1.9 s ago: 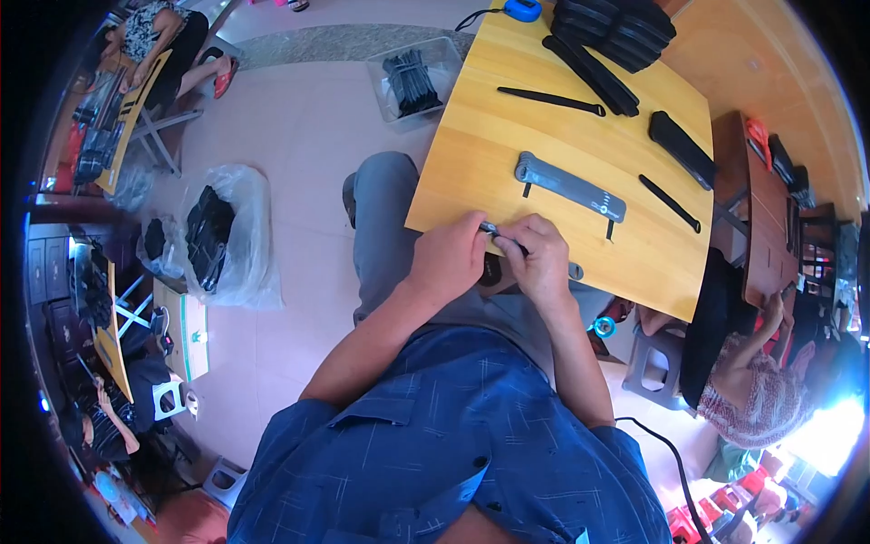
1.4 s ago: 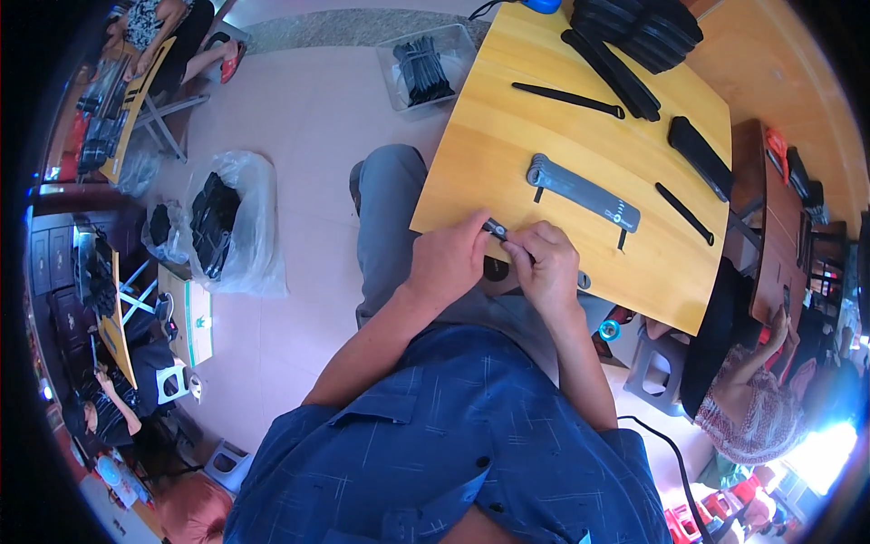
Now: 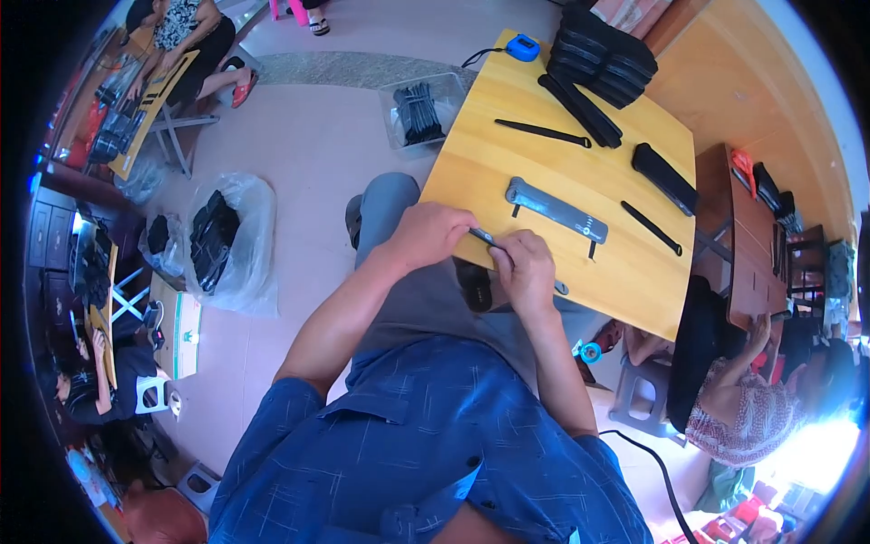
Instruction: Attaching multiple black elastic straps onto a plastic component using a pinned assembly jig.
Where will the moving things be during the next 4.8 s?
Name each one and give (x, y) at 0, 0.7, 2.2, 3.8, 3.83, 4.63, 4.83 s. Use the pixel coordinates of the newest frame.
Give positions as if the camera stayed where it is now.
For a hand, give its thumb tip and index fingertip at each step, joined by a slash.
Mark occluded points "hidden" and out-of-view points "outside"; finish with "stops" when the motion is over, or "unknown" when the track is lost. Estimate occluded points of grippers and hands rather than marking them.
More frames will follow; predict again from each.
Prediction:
grey strap with white logo: (489, 241) (562, 260) (566, 271) (504, 362) (509, 358) (525, 288) (530, 290)
black strap with loop end: hidden hidden hidden (440, 315) (440, 315) (517, 331) (521, 329)
left hand: (466, 229)/(473, 229) (490, 252)/(501, 249) (490, 290)/(498, 287) (226, 123)/(228, 135) (234, 123)/(236, 135) (530, 303)/(506, 290) (521, 290)/(506, 291)
right hand: (494, 251)/(498, 246) (502, 254)/(490, 258) (502, 294)/(501, 291) (522, 392)/(542, 388) (522, 390)/(542, 386) (526, 354)/(542, 355) (531, 355)/(544, 358)

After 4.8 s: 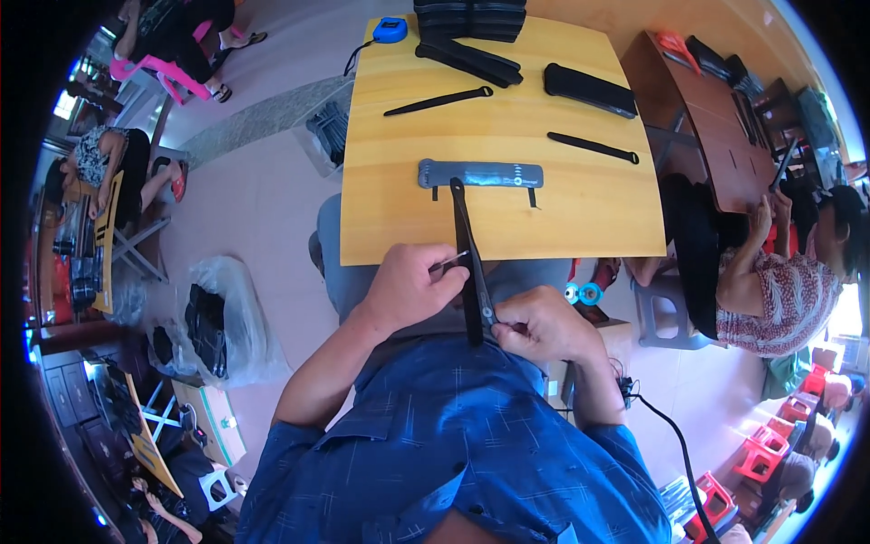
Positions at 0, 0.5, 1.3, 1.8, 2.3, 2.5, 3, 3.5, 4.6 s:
grey strap with white logo: (476, 269) (500, 245) (570, 278) (632, 298) (617, 274) (557, 272) (482, 241) (434, 236) (435, 238)
black strap with loop end: (472, 316) (490, 251) (463, 174) (623, 207) (612, 200) stops
left hand: (464, 273)/(450, 280) (486, 277)/(468, 286) (409, 211)/(380, 205) (600, 214)/(578, 203) (575, 238)/(570, 219) (534, 292)/(539, 263) (435, 255)/(431, 249) (408, 246)/(403, 241) (423, 248)/(419, 248)
right hand: (501, 334)/(517, 331) (492, 302)/(495, 316) (578, 336)/(572, 338) (597, 320)/(597, 316) (582, 288)/(582, 281) (548, 269)/(545, 262) (467, 264)/(473, 259) (446, 237)/(450, 233) (444, 241)/(445, 234)

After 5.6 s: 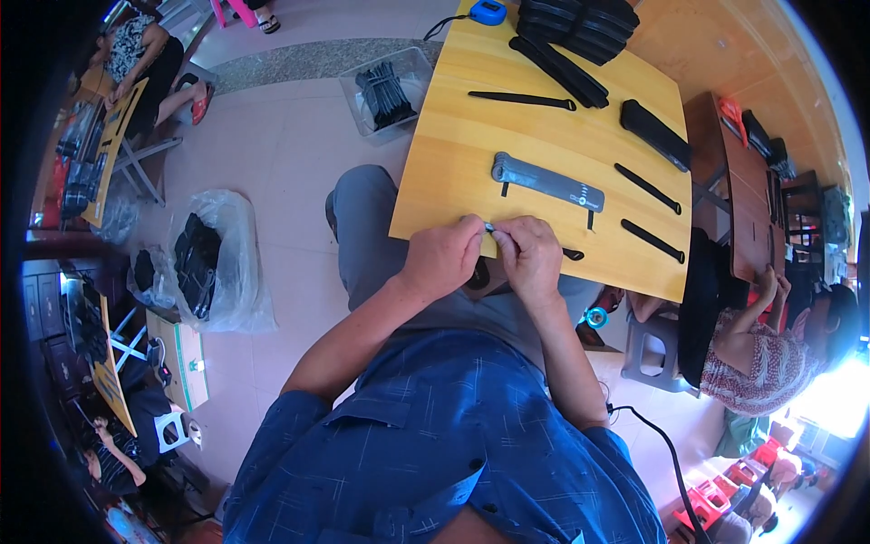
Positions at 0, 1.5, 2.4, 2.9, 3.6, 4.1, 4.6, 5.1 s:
grey strap with white logo: (492, 230) (490, 225) (491, 222) (484, 225) (473, 220) (469, 218) (470, 219) (532, 205)
left hand: (478, 235)/(479, 233) (470, 226)/(477, 216) (469, 224)/(477, 215) (467, 227)/(473, 220) (455, 217)/(461, 214) (450, 215)/(459, 210) (447, 212)/(457, 210) (461, 212)/(469, 204)
right hand: (499, 233)/(502, 229) (497, 229)/(503, 228) (491, 228)/(497, 224) (492, 233)/(490, 228) (475, 226)/(482, 224) (476, 225)/(481, 227) (476, 226)/(481, 224) (471, 238)/(478, 237)

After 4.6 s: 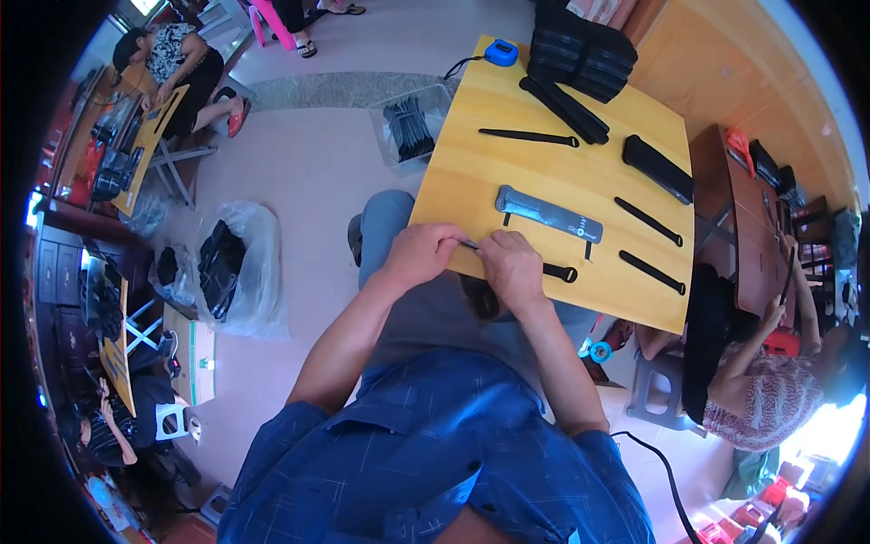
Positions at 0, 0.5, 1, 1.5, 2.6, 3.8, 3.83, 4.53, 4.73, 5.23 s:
grey strap with white logo: (476, 246) (530, 234) (546, 228) (545, 229) (510, 210) (554, 314) (561, 310) (619, 306) (620, 337) (603, 330)
grey strap with white logo: hidden hidden hidden hidden hidden (423, 270) (417, 261) (378, 91) (437, 84) (451, 90)
left hand: (455, 239)/(465, 237) (465, 237)/(473, 231) (473, 246)/(481, 240) (473, 250)/(482, 243) (508, 299)/(481, 279) (357, 279)/(352, 294) (333, 259)/(331, 280) (369, 92)/(366, 110) (431, 85)/(419, 100) (516, 111)/(497, 111)
right hand: (481, 253)/(485, 251) (474, 262)/(480, 261) (485, 247)/(485, 251) (488, 249)/(487, 258) (504, 279)/(482, 277) (612, 324)/(601, 348) (633, 321)/(621, 346) (661, 352)/(645, 352) (660, 358)/(646, 358) (647, 358)/(631, 360)

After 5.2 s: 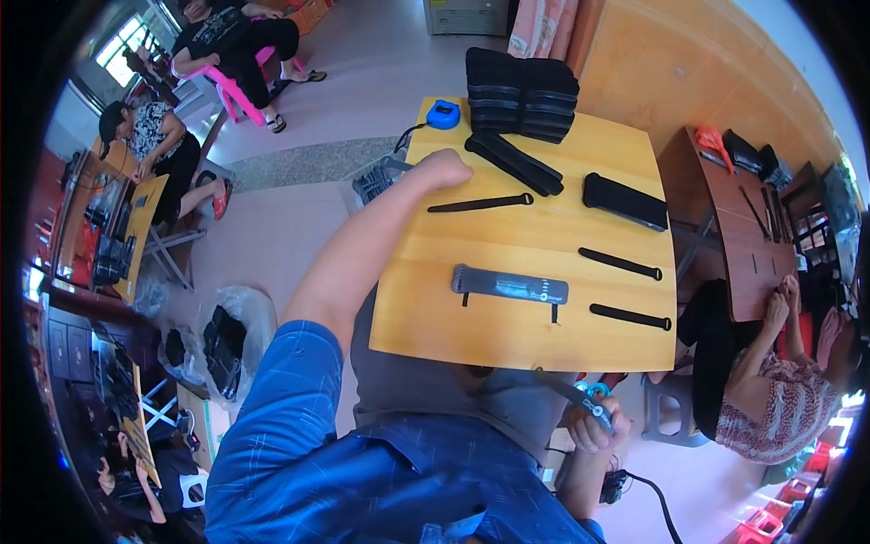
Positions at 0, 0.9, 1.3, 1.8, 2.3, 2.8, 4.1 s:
grey strap with white logo: (574, 396) (548, 407) (536, 403) (506, 396) (495, 351) (507, 316) (509, 305)
grey strap with white logo: (400, 166) (414, 172) (426, 174) stops
left hand: (468, 174)/(451, 177) (483, 179)/(487, 174) (466, 316)/(478, 315) (455, 364)/(468, 368) (442, 343)/(446, 341) (446, 307)/(445, 313) (448, 294)/(445, 297)
right hand: (625, 414)/(604, 422) (594, 424)/(578, 443) (589, 418)/(578, 435) (569, 426)/(562, 440) (555, 363)/(555, 371) (570, 319)/(567, 320) (570, 310)/(571, 311)

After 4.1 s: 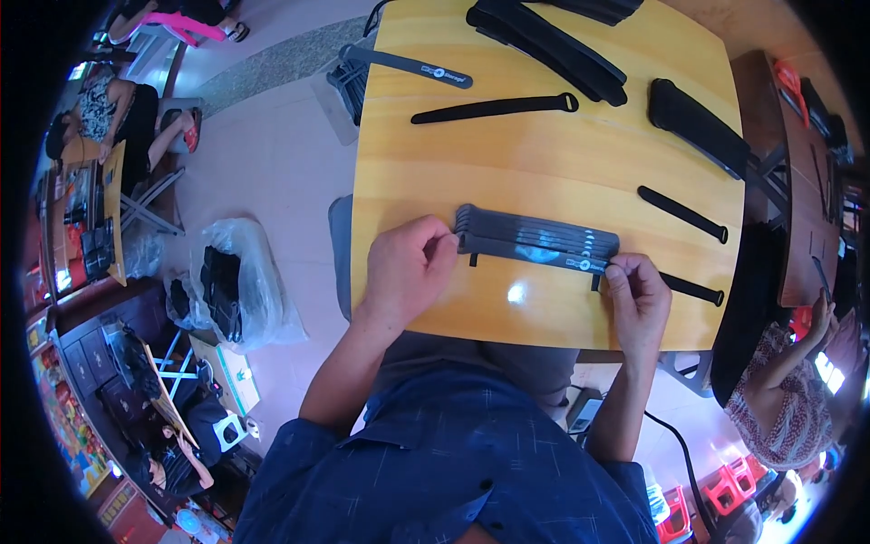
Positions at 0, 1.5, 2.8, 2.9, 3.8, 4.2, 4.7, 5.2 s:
grey strap with white logo: (533, 254) (527, 255) (528, 249) (528, 247) (514, 243) (520, 235) (529, 241) (524, 246)
right hand: (613, 266)/(613, 268) (606, 267)/(609, 267) (608, 255)/(610, 261) (607, 254)/(610, 259) (517, 280)/(534, 240) (504, 293)/(535, 233) (509, 298)/(554, 235) (535, 301)/(590, 246)

